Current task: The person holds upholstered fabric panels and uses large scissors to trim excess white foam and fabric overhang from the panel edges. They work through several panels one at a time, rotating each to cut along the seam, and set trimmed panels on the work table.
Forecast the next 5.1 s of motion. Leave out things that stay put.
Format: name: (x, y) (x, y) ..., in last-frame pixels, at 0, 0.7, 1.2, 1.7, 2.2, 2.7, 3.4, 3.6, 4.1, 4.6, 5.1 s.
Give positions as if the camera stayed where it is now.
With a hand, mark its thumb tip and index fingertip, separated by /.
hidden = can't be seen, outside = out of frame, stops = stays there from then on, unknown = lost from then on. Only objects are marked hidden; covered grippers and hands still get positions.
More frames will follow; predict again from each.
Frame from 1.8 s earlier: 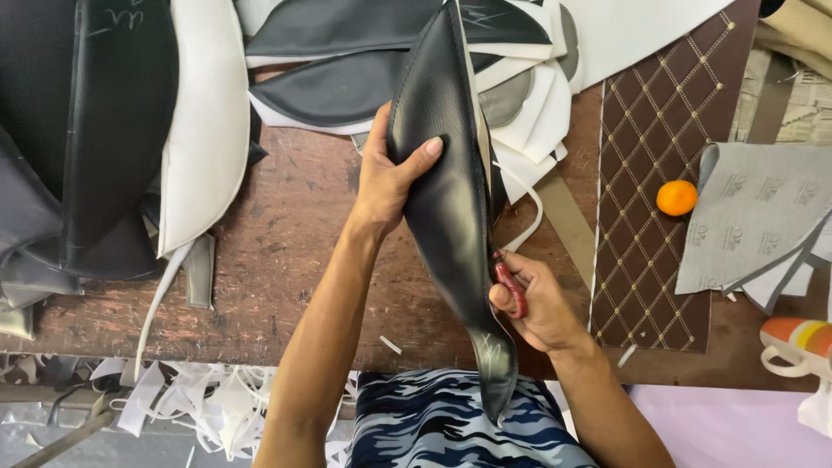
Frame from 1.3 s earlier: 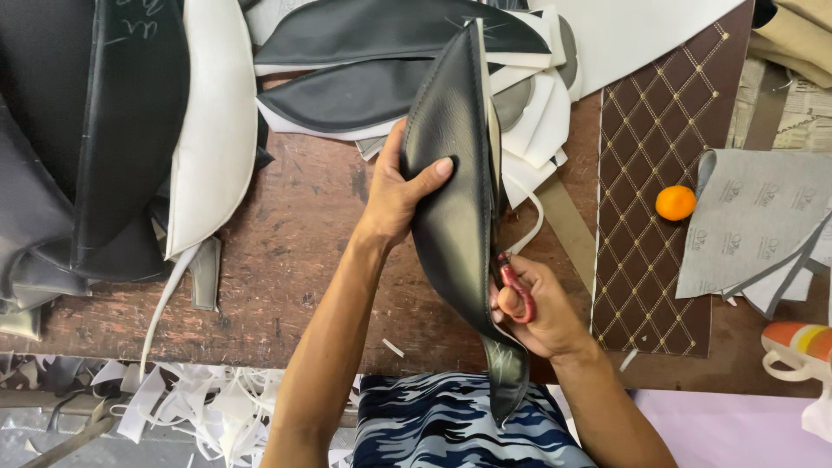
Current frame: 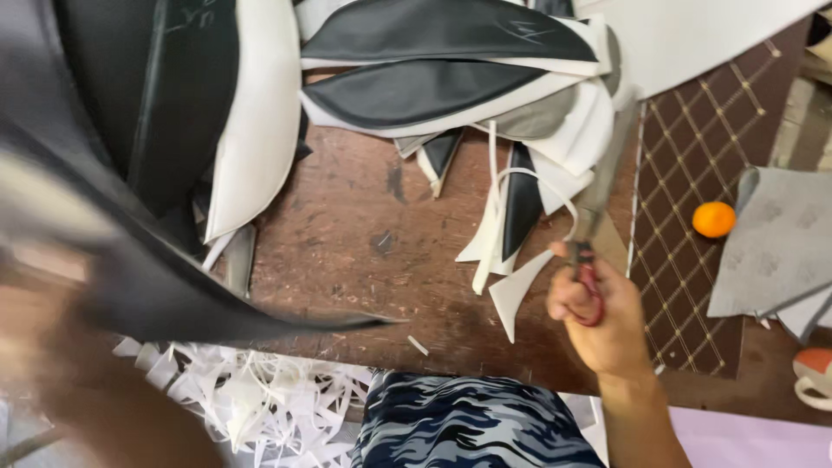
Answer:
large red-handled scissors: (589, 218) (648, 308) (632, 247) (547, 179) (434, 293) (506, 163) (484, 275) (518, 274) (550, 260) (536, 277) (542, 282)
black curved leather panel: (400, 200) (244, 151) stops
black curved leather panel: (416, 95) (416, 95) (416, 95) (416, 95) (438, 100) (424, 162) (252, 182) (350, 152) (412, 134) (428, 122) (445, 143)
thin white foam strip: (489, 241) (489, 241) (443, 279) hidden hidden hidden hidden hidden hidden hidden hidden
right hand: (577, 286)/(558, 251) (615, 354)/(609, 329) (590, 287)/(598, 269) (528, 219)/(549, 194) (453, 329)/(458, 300) (514, 205)/(539, 167) (483, 340)/(467, 294) (525, 364)/(497, 295) (554, 330)/(533, 278) (568, 368)/(512, 300) (607, 376)/(515, 313)

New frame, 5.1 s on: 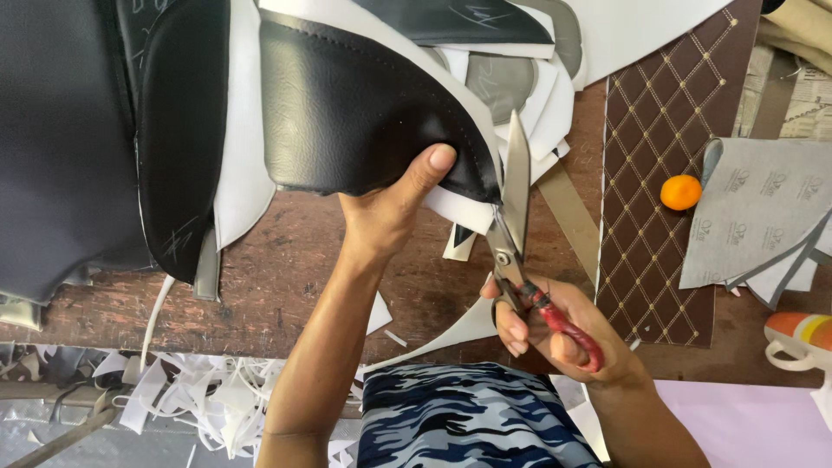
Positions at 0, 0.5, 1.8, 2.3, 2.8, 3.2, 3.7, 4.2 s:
large red-handled scissors: (508, 257) (510, 267) (508, 274) (511, 282) (519, 283) (517, 303) (502, 295) (503, 283)
black curved leather panel: (364, 110) (377, 108) (373, 135) (401, 168) (420, 196) (422, 202) (413, 190) (425, 198)
left hand: (447, 155)/(430, 126) (458, 173)/(443, 134) (412, 197)/(400, 143) (426, 217)/(423, 166) (441, 264)/(449, 208) (408, 223)/(421, 182) (428, 228)/(425, 187) (432, 240)/(434, 197)
right hand: (571, 343)/(487, 292) (570, 359)/(494, 308) (564, 353)/(489, 314) (560, 361)/(498, 321) (572, 352)/(512, 321) (552, 362)/(512, 339) (544, 348)/(488, 321) (543, 347)/(494, 313)

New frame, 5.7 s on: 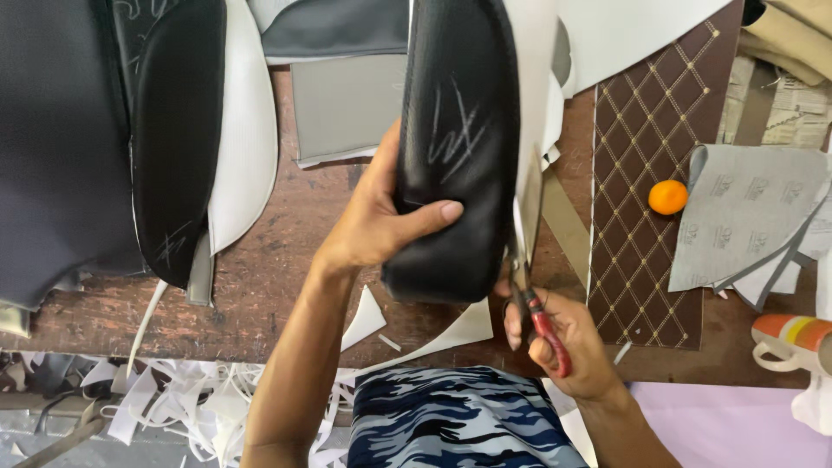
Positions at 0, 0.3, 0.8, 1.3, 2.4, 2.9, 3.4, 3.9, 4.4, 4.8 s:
large red-handled scissors: (523, 266) (536, 256) (522, 251) (520, 244) (535, 268) (539, 257) (545, 241) (526, 279) (480, 287) (478, 274)
black curved leather panel: (458, 162) (475, 177) (465, 195) (461, 204) (450, 266) (433, 287) (290, 23) (408, 85) (420, 108) (426, 138)
left hand: (454, 219)/(427, 116) (475, 229)/(451, 123) (455, 257)/(446, 145) (448, 269)/(448, 164) (449, 263)/(474, 204) (435, 282)/(467, 235) (281, 53)/(314, 31) (400, 161)/(373, 150) (421, 149)/(411, 156) (427, 187)/(414, 190)
right hand: (545, 350)/(502, 298) (546, 339)/(510, 302) (542, 336)/(496, 287) (541, 329)/(494, 283) (559, 355)/(513, 305) (553, 350)/(520, 323) (557, 325)/(518, 281) (522, 341)/(507, 309) (493, 339)/(466, 319) (492, 325)/(461, 306)

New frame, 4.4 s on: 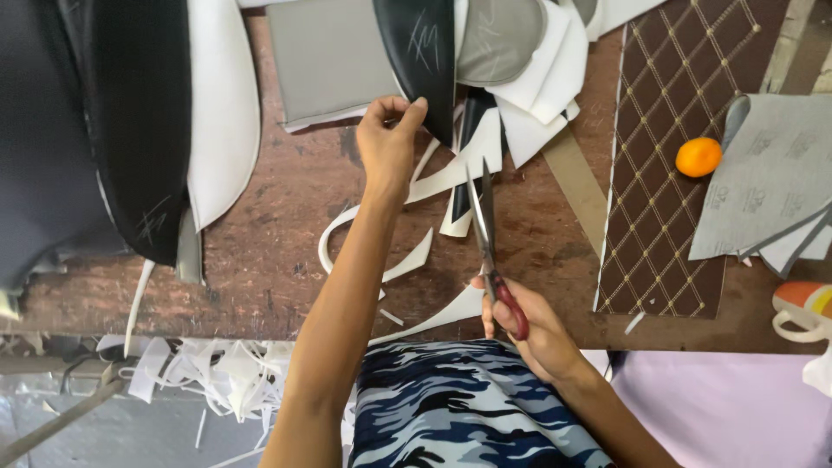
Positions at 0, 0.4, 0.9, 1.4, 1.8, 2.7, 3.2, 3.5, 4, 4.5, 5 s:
large red-handled scissors: (487, 254) (485, 240) (484, 240) (486, 226) (486, 230) (500, 211) (478, 192) (494, 229) (514, 192) (512, 201) (518, 180)
black curved leather panel: (420, 52) (428, 88) (429, 95) (435, 103) (438, 100) (425, 79) (436, 137) (433, 161) (457, 138) (456, 147) (463, 146)
left hand: (422, 101)/(410, 109) (430, 145)/(415, 149) (429, 149)/(414, 152) (442, 171)/(420, 174) (443, 175)/(420, 179) (421, 154)/(436, 148) (438, 231)/(447, 214) (397, 66)/(412, 62) (442, 24)/outside (444, 40)/outside (460, 73)/outside
right hand: (501, 308)/(472, 286) (500, 295)/(467, 273) (497, 294)/(470, 275) (506, 279)/(471, 265) (498, 285)/(469, 267) (514, 246)/(478, 237) (462, 205)/(452, 189) (476, 261)/(466, 222) (526, 268)/(485, 218) (528, 273)/(484, 230) (532, 232)/(497, 209)

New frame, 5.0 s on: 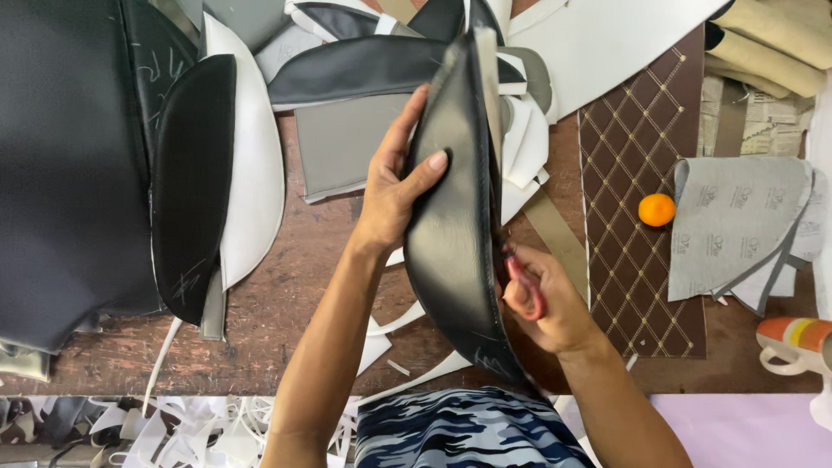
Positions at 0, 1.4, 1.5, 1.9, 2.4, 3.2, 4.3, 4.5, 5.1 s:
large red-handled scissors: (504, 241) (591, 244) (599, 256) (586, 260) (535, 253) (570, 263) (482, 290) (479, 306) (478, 306)
black curved leather panel: (455, 214) (187, 209) (163, 208) stops
gray round-ended leather panel: (341, 146) (341, 146) (341, 146) (341, 146) (341, 146) (388, 178) (390, 189) (395, 199) (393, 206)
hook-shaped white foam offcut: (397, 257) (397, 257) (397, 257) (362, 286) hidden hidden hidden hidden hidden
short tapered white foam strip: hidden (461, 214) (461, 214) (470, 256) hidden hidden hidden hidden hidden
right hand: (520, 284)/(490, 267) (592, 311)/(571, 279) (594, 320)/(574, 289) (577, 322)/(563, 296) (532, 303)/(515, 278) (559, 318)/(544, 293) (506, 329)/(472, 322) (506, 336)/(471, 337) (507, 337)/(472, 338)

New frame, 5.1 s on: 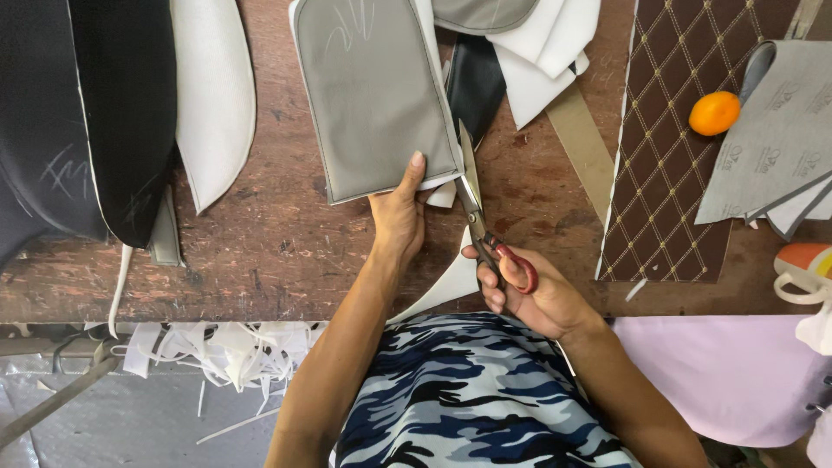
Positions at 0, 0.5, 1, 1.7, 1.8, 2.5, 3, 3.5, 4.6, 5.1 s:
large red-handled scissors: (476, 221) (471, 218) (471, 214) (478, 185) (480, 183) (505, 149) (519, 156) (526, 175) (490, 177) (516, 153)
gray round-ended leather panel: (374, 94) (376, 96) (387, 114) (400, 147) (405, 149) (414, 155) (390, 84) (444, 152) (292, 72) (355, 89)
left hand: (419, 159)/(398, 142) (420, 164)/(403, 147) (430, 191)/(418, 169) (436, 225)/(432, 202) (436, 226)/(431, 203) (430, 239)/(425, 214) (307, 165)/(313, 111) (421, 157)/(472, 128) (405, 127)/(448, 105) (413, 147)/(448, 131)
right hand: (508, 257)/(466, 254) (498, 263)/(464, 255) (493, 248)/(460, 243) (499, 221)/(478, 225) (496, 221)/(480, 227) (531, 205)/(490, 199) (501, 239)/(489, 193) (490, 234)/(493, 191) (534, 274)/(456, 223) (555, 253)/(474, 195)

